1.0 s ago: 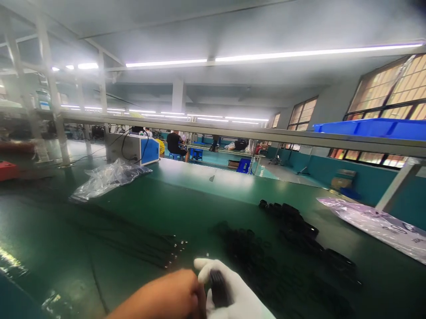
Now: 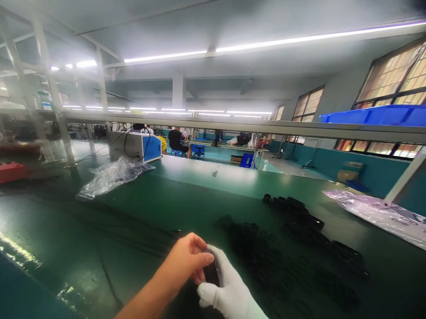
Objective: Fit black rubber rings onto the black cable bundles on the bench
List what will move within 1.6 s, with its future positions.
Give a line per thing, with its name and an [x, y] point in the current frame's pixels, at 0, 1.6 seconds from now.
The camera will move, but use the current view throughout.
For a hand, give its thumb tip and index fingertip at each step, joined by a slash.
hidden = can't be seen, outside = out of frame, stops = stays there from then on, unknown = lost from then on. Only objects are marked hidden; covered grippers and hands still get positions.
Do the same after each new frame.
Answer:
left hand: [208, 254]/[204, 247] [197, 275]/[207, 252]
right hand: [201, 279]/[199, 251] [206, 281]/[194, 267]

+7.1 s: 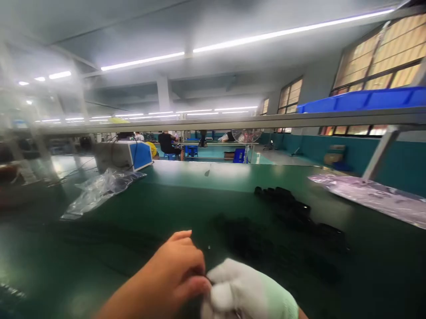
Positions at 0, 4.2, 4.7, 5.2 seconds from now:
black coiled cable bundle: hidden [201, 286] [205, 284] [208, 269]
left hand: [213, 285]/[208, 293] [190, 286]/[188, 290] [186, 286]/[191, 295] [188, 296]/[190, 313]
right hand: [207, 286]/[204, 305] [193, 306]/outside [207, 273]/[199, 273] [198, 263]/[193, 255]

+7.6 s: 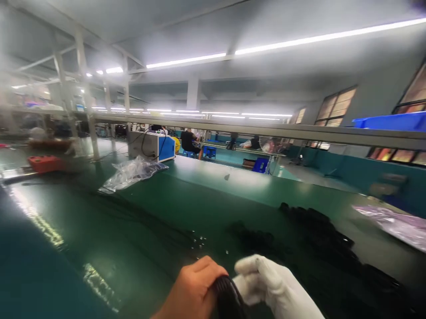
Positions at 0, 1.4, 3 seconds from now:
black coiled cable bundle: [228, 299] [218, 300] [232, 282]
left hand: [223, 283]/[236, 289] [205, 282]/[212, 271] [253, 280]/[257, 275]

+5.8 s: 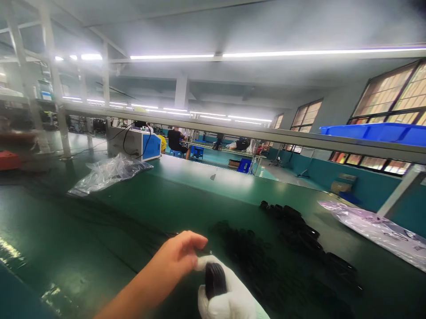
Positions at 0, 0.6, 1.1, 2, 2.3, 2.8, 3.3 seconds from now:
black coiled cable bundle: [215, 282] [204, 284] [199, 270] [194, 280] [200, 279] [195, 276] [194, 287]
left hand: [199, 266]/[211, 251] [190, 268]/[200, 261] [198, 258]/[197, 257] [182, 269]/[197, 266] [189, 261]/[199, 255] [190, 274]/[198, 255] [189, 266]/[199, 263]
right hand: [212, 313]/[197, 270] [209, 260]/[191, 272] [194, 286]/[191, 262] [196, 298]/[184, 270] [203, 280]/[191, 265] [190, 293]/[186, 273] [194, 285]/[182, 280]

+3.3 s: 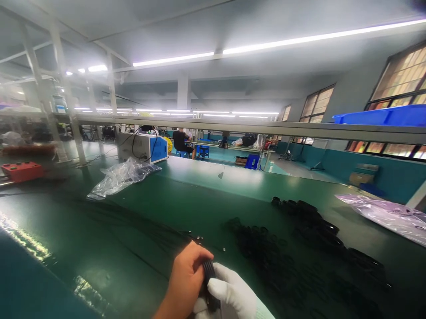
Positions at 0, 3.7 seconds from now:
left hand: [204, 264]/[213, 261] [82, 206]/[92, 209]
right hand: [211, 282]/[199, 277] [168, 265]/[170, 239]

